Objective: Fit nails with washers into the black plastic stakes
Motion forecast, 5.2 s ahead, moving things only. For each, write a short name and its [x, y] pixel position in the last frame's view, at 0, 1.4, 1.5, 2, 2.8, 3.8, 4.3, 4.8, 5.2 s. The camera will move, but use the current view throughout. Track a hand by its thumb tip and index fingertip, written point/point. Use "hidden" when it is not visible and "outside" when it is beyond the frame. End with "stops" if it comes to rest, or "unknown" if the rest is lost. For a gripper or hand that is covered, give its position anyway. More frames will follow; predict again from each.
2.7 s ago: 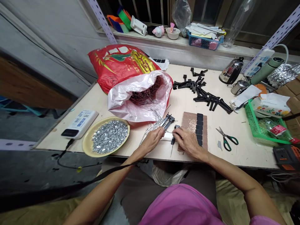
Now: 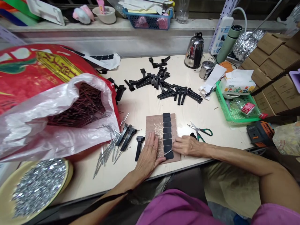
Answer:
black plastic stake: [139, 148] [139, 148] [139, 148] [95, 160] [96, 167] [136, 154] [140, 150] [144, 150] [145, 151]
steel nail with washer: hidden [134, 164] [128, 165] [79, 158] [29, 177] [82, 163] [89, 160] [94, 159] [97, 158]
left hand: [165, 156]/[158, 138] [39, 173]/[51, 167] [44, 171]/[53, 167] [44, 165]/[53, 165] [2, 187]/[26, 173] [64, 174]/[76, 168] [71, 169]/[81, 163] [75, 169]/[88, 161] [81, 168]/[92, 161]
right hand: [173, 143]/[175, 145] [136, 154]/[138, 159] [131, 154]/[134, 160] [88, 160]/[78, 164] [49, 174]/[40, 174] [93, 159]/[100, 160] [96, 160]/[103, 157] [101, 157]/[110, 156] [105, 157]/[112, 156]

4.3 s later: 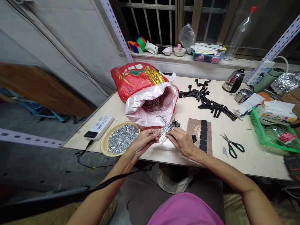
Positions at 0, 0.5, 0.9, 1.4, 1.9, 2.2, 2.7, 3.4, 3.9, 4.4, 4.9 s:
black plastic stake: [194, 139] [195, 140] [194, 141] [193, 142] [216, 139] [229, 137] [227, 146] [226, 138] [227, 143] [197, 184] hidden
steel nail with washer: [164, 134] [165, 135] [165, 135] [165, 136] [169, 137] [205, 129] [204, 134] [203, 140] [203, 146] hidden hidden
left hand: [162, 133]/[159, 134] [164, 134]/[162, 134] [165, 135]/[163, 135] [165, 135]/[162, 135] [164, 132]/[165, 132] [176, 142]/[177, 136] [191, 151]/[194, 137] [192, 152]/[195, 136] [193, 153]/[194, 136] [169, 138]/[169, 137] [134, 134]/[136, 133]
right hand: [165, 135]/[166, 136] [168, 135]/[169, 137] [168, 136]/[169, 138] [167, 137]/[167, 137] [174, 137]/[172, 137] [207, 129]/[205, 131] [208, 147]/[207, 150] [207, 138]/[206, 141] [207, 145]/[206, 150] [189, 169]/[192, 177] [173, 144]/[169, 144]

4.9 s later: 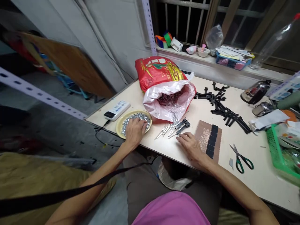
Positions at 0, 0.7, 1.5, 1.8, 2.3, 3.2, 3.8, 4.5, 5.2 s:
black plastic stake: [183, 128] [180, 125] hidden hidden [197, 144] [200, 144] [201, 145] [202, 147] [200, 148]
steel nail with washer: hidden [170, 131] [161, 124] [164, 124] [172, 126] [174, 129] [174, 134] stops
left hand: [146, 124]/[147, 124] [141, 118]/[142, 120] [161, 123]/[158, 124] [164, 124]/[161, 125] [172, 125]/[169, 124] [175, 128]/[172, 128] [175, 133]/[171, 137] [176, 132]/[170, 140] [173, 133]/[170, 140]
right hand: [180, 142]/[176, 141] [175, 132]/[171, 131] [166, 129]/[160, 124] [170, 130]/[163, 125] [174, 130]/[171, 128] [176, 132]/[175, 133] [175, 135]/[175, 138] [177, 136]/[177, 139] [175, 138]/[176, 137]

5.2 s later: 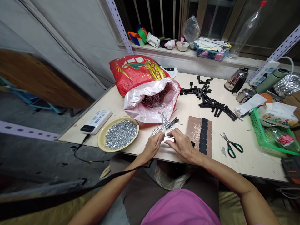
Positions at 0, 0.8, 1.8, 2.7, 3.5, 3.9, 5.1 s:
black plastic stake: [193, 144] hidden [234, 134] [230, 138] [209, 194] hidden hidden
black plastic stake: [172, 123] [172, 123] [172, 123] [172, 123] [172, 123] [172, 123] [160, 124]
steel nail with washer: [166, 136] [166, 135] [208, 127] [206, 135] [194, 177] hidden hidden
left hand: [163, 134]/[161, 141] [161, 132]/[159, 139] [190, 150]/[193, 139] [192, 158]/[196, 139] [178, 137]/[178, 132] [150, 130]/[149, 129] [125, 124]/[126, 125]
right hand: [166, 138]/[167, 137] [169, 136]/[168, 137] [213, 127]/[212, 129] [210, 137]/[208, 140] [193, 175]/[197, 182] [181, 181]/[178, 183] [159, 128]/[153, 128]

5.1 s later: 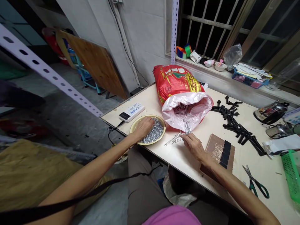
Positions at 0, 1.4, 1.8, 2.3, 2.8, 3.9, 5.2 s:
black plastic stake: [187, 136] hidden hidden [207, 159] [215, 167] [218, 165] [253, 163]
steel nail with washer: hidden [165, 131] [171, 133] [182, 139] [194, 143] [197, 146] [229, 152]
left hand: [153, 124]/[153, 125] [166, 129]/[163, 129] [172, 131]/[168, 131] [184, 138]/[180, 136] [198, 143]/[191, 141] [201, 145]/[194, 143] [209, 172]/[219, 158]
right hand: [184, 139]/[178, 137] [168, 137]/[161, 131] [174, 138]/[168, 133] [183, 141]/[181, 141] [194, 144]/[192, 146] [199, 150]/[197, 148] [232, 158]/[229, 160]

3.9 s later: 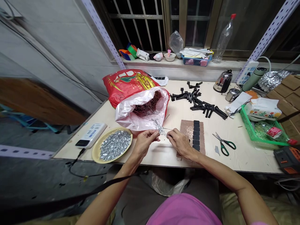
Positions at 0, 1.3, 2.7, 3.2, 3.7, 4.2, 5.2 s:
black plastic stake: [188, 141] [219, 126] hidden [207, 201] hidden hidden hidden
steel nail with washer: [163, 134] [199, 126] [195, 157] [186, 182] hidden hidden hidden
left hand: [161, 132]/[158, 133] [188, 151]/[189, 135] [189, 152]/[190, 135] [171, 148]/[171, 133] [129, 143]/[132, 136] [160, 136]/[163, 133] [178, 122]/[177, 123]
right hand: [168, 136]/[166, 136] [202, 130]/[202, 133] [198, 155]/[198, 158] [186, 182]/[190, 187] [167, 184]/[165, 186] [196, 108]/[191, 108] [200, 103]/[199, 104]

